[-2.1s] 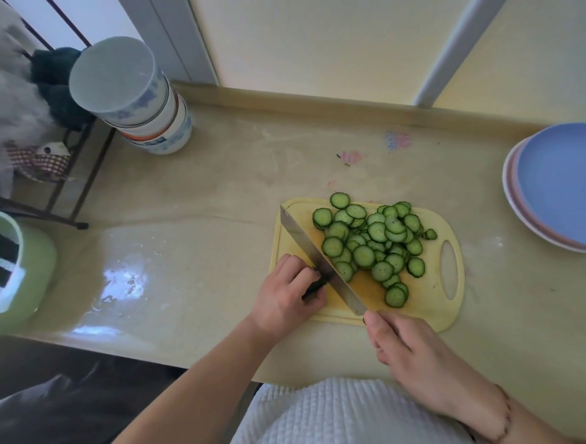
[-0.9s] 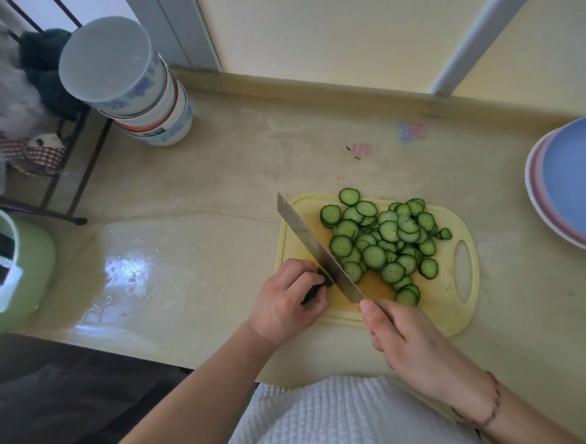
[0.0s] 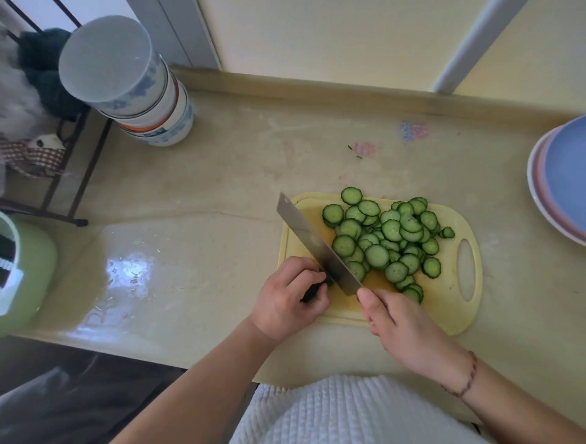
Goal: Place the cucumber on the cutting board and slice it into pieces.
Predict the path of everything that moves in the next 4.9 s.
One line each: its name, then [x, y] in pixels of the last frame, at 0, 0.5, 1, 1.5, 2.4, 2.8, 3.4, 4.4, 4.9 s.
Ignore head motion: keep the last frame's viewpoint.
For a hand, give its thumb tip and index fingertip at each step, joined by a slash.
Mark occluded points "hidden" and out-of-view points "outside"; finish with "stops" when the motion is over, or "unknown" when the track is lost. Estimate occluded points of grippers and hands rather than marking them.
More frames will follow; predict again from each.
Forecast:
cleaver with brown wooden handle: [321, 249] [318, 256] [312, 251] [322, 259] [332, 246] [317, 257] [308, 260] [306, 243] [325, 251]
dark green cucumber piece: [313, 289] [317, 290] [315, 292] [316, 292] [314, 293] [312, 295] [313, 294] [320, 296] [304, 297]
left hand: [322, 280]/[320, 275] [323, 280]/[320, 280] [323, 279]/[318, 278] [324, 280]/[319, 282] [321, 280]/[317, 281] [321, 282]/[316, 282] [317, 279]/[314, 286] [333, 287]/[321, 281] [315, 287]/[309, 283]
right hand: [363, 290]/[374, 324] [364, 310]/[379, 344] [353, 294]/[364, 326] [367, 311]/[382, 345] [370, 284]/[381, 319] [363, 307]/[379, 340] [349, 307]/[370, 340] [346, 277]/[359, 310] [365, 300]/[377, 337]

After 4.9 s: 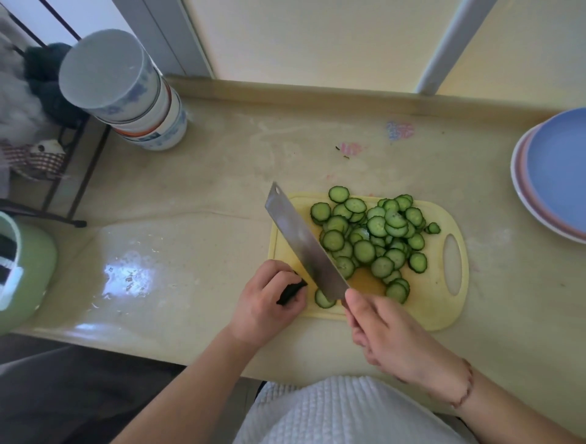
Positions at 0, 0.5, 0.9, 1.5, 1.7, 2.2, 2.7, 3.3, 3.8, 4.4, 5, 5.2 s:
cleaver with brown wooden handle: [308, 245] [339, 244] [325, 246] [322, 250] [323, 253] [311, 242] [316, 243] [318, 254] [309, 244] [315, 250] [302, 242] [300, 242]
dark green cucumber piece: [290, 292] [288, 287] [314, 277] [313, 276] [313, 276] [312, 277] [310, 274] [308, 276] [308, 276] [305, 278] stops
left hand: [302, 283]/[295, 278] [297, 278]/[292, 271] [322, 271]/[317, 266] [319, 270]/[316, 265] [320, 270]/[316, 265] [322, 268]/[317, 268] [318, 269]/[312, 267] [316, 268]/[312, 268] [319, 268]/[315, 267] [315, 270]/[311, 270] [317, 268]/[311, 272] [317, 268]/[310, 275]
right hand: [345, 291]/[359, 328] [374, 281]/[379, 317] [365, 287]/[378, 322] [365, 301]/[381, 335] [366, 303]/[382, 338] [348, 285]/[358, 319] [356, 290]/[373, 326] [362, 304]/[381, 337] [344, 287]/[357, 320] [357, 299]/[376, 333] [339, 283]/[347, 314] [333, 282]/[342, 310]

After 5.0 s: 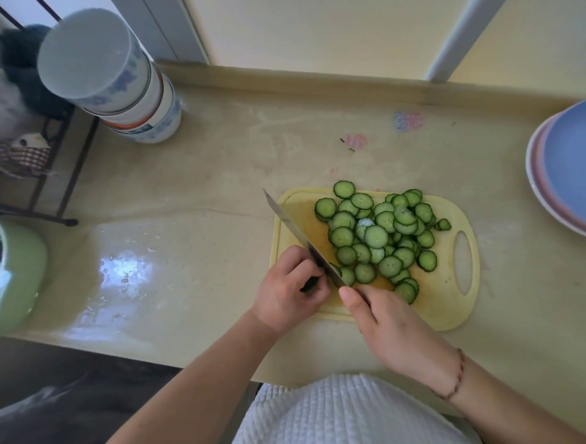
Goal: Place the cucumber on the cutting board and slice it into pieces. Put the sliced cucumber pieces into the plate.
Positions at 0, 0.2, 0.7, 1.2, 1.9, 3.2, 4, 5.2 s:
cleaver with brown wooden handle: [308, 244] [307, 243] [325, 240] [315, 253] [350, 237] [431, 333] [525, 324] [508, 162]
dark green cucumber piece: [310, 282] [310, 283] [309, 280] [308, 282] [306, 261] [294, 239] stops
left hand: [321, 268]/[316, 272] [322, 269]/[314, 275] [317, 272]/[314, 272] [317, 269]/[311, 276] [307, 269]/[307, 250] [400, 286]/[394, 283] [352, 254]/[348, 245] [529, 212]/[528, 201]
right hand: [348, 288]/[355, 318] [342, 287]/[350, 314] [361, 286]/[376, 322] [353, 303]/[367, 335] [380, 277]/[390, 313] [410, 342]/[426, 319] [532, 366]/[545, 357] [552, 216]/[550, 225]

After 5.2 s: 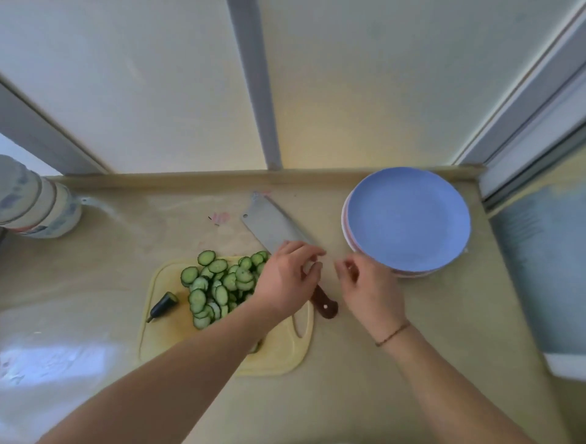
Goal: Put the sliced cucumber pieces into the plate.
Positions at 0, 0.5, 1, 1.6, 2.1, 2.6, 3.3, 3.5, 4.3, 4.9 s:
cleaver with brown wooden handle: [277, 229] [277, 229] [277, 229] [277, 229] [277, 229] [277, 229] [277, 229] [277, 229] [287, 239] [295, 311]
blue plate: [408, 220] [399, 222] [398, 225] [403, 218] [399, 223] [427, 265] [414, 356] stops
left hand: [317, 261]/[321, 252] [347, 208]/[340, 215] [344, 208]/[333, 219] [345, 206]/[341, 216] [339, 213]/[334, 223] [349, 263]/[336, 278] [346, 352]/[322, 363] [327, 339]/[305, 358] [251, 314]/[254, 288] [269, 296]/[271, 253]
right hand: [337, 262]/[343, 269] [451, 239]/[464, 252] [465, 238]/[466, 250] [472, 245]/[470, 242] [464, 247]/[471, 241] [512, 285]/[515, 275] [477, 353]/[489, 357] [447, 306]/[457, 304] [310, 289]/[315, 288] [318, 369]/[317, 379]

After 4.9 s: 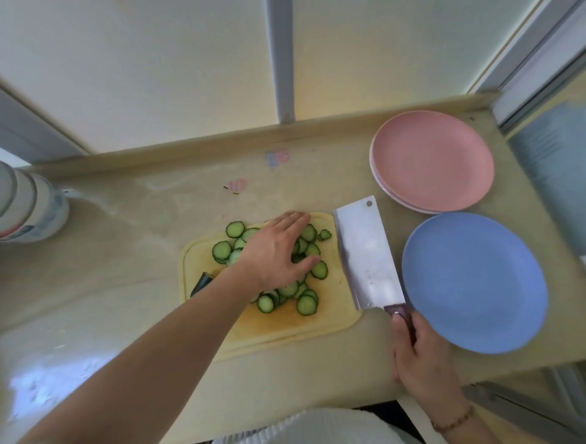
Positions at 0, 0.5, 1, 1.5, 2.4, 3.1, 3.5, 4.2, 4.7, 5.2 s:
cleaver with brown wooden handle: [369, 258] [332, 259] [331, 282] [341, 286] [362, 297] [462, 300] outside outside outside outside
bunch of cucumber slices: [304, 249] [303, 252] [306, 260] [316, 255] [324, 256] [354, 251] [465, 262] [477, 263] [469, 256] [444, 268]
left hand: [319, 254]/[307, 212] [317, 265]/[315, 224] [322, 275]/[322, 239] [340, 289]/[339, 238] [348, 292]/[344, 242] [391, 286]/[380, 236] [510, 307]/[505, 258] [503, 272]/[507, 256] [526, 270]/[532, 254] [522, 267]/[524, 258]
right hand: [396, 312]/[388, 324] [353, 299]/[359, 317] [354, 310]/[363, 333] [362, 311]/[371, 337] [374, 317]/[382, 346] [425, 315]/[435, 344] [550, 346]/[555, 376] outside outside outside

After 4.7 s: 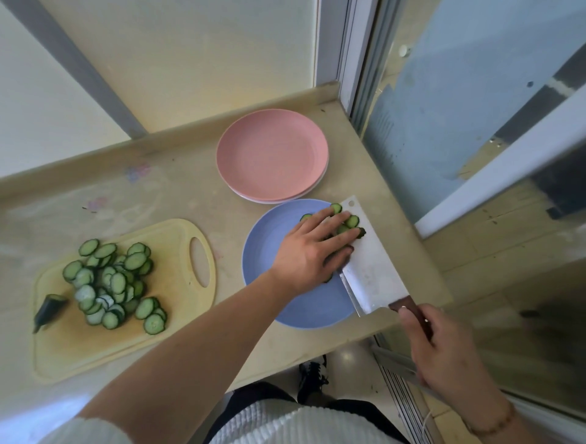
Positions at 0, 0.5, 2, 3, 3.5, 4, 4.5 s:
cleaver with brown wooden handle: [370, 262] [366, 269] [200, 284] [149, 282] [164, 273] [297, 251] [327, 255]
bunch of cucumber slices: [328, 238] [311, 253] [342, 246] stops
bunch of cucumber slices: [128, 280] [128, 280] [128, 280] [124, 282] [142, 270] [279, 241] [304, 246]
left hand: [348, 242]/[354, 227] [346, 240]/[349, 232] [146, 296]/[147, 250] [154, 298]/[147, 251] [170, 287]/[162, 240] [302, 267]/[299, 216] [328, 268]/[324, 227]
right hand: [402, 313]/[401, 331] [401, 317]/[400, 336] [213, 350]/[213, 355] [164, 335]/[173, 353] [177, 323]/[192, 340] [300, 308]/[319, 327] [342, 311]/[343, 328]

